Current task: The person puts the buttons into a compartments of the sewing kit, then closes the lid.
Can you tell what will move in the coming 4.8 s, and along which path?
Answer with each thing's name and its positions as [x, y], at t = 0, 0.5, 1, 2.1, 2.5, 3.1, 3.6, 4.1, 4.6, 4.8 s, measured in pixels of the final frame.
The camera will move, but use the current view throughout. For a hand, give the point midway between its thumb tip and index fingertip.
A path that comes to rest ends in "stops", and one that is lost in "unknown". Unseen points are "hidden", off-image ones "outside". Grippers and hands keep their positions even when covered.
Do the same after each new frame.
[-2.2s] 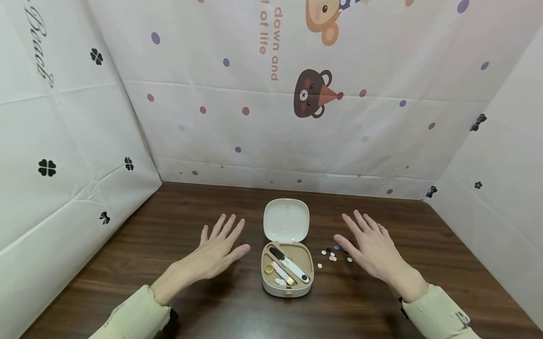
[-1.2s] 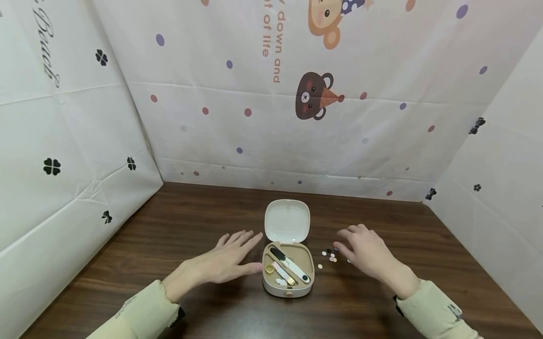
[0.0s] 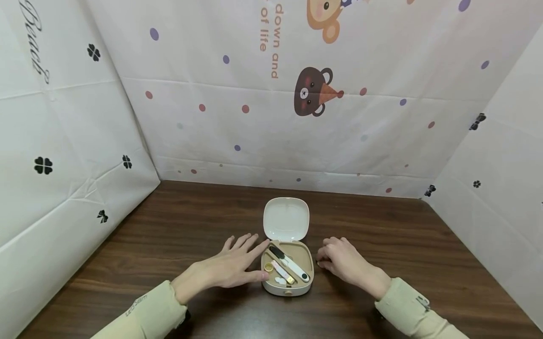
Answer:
cream round button: [319, 264] hidden hidden hidden hidden hidden [284, 246] stops
right hand: [322, 268] [324, 268] [322, 261] [302, 250] [294, 250] [288, 250] [286, 250] [289, 247] [298, 247] [302, 246]

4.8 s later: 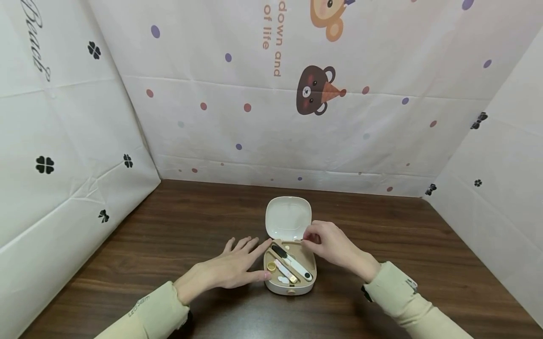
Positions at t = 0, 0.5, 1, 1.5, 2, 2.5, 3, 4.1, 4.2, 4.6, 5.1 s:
right hand: [305, 245] [318, 245] [327, 249] [330, 252] [329, 253] [330, 253] [330, 253] [329, 254] [328, 252] [321, 249] [312, 248]

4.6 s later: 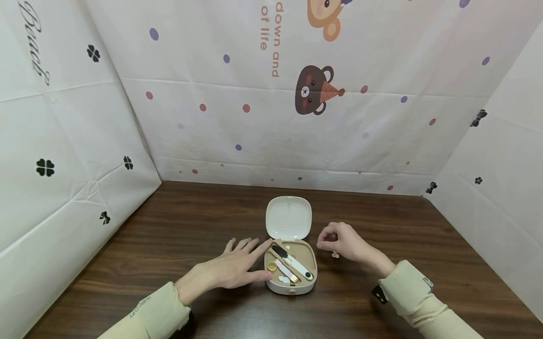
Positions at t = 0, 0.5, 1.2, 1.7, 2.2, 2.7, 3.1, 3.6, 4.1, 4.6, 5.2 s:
right hand: [321, 248] [312, 247] [297, 251] [292, 252] [293, 249] [295, 252] [296, 251] [299, 248] [317, 245] [336, 254] [337, 257]

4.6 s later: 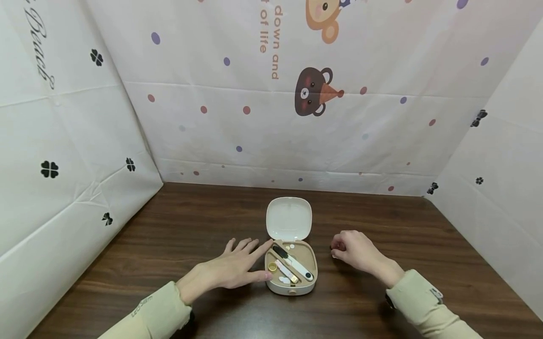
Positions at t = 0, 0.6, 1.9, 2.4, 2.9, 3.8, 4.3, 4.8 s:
pale pink button: [333, 255] hidden [333, 257] [325, 254] [317, 250] [298, 247] [294, 250] [293, 249]
right hand: [336, 254] [337, 257] [339, 259] [329, 255] [321, 252] [301, 252] [296, 254] [296, 253]

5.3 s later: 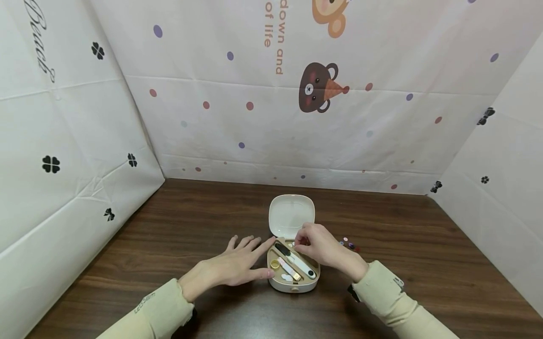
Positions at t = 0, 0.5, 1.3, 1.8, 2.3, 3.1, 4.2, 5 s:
pale yellow button: hidden hidden hidden [342, 253] [342, 253] [343, 252] [330, 249] [313, 247]
right hand: [297, 251] [299, 250] [323, 244] [342, 248] [346, 255] [347, 256] [334, 251] [317, 250]

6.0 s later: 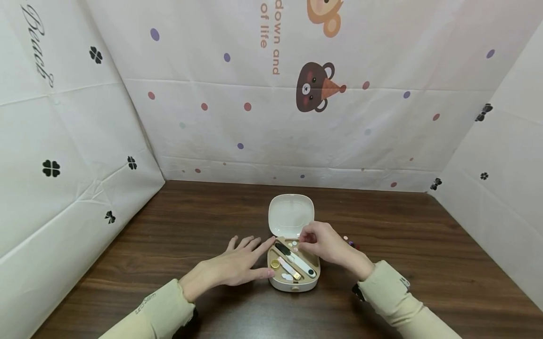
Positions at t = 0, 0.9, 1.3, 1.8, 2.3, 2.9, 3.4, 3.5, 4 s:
right hand: [302, 249] [302, 247] [312, 243] [335, 239] [337, 245] [338, 246] [337, 247] [337, 246] [333, 244]

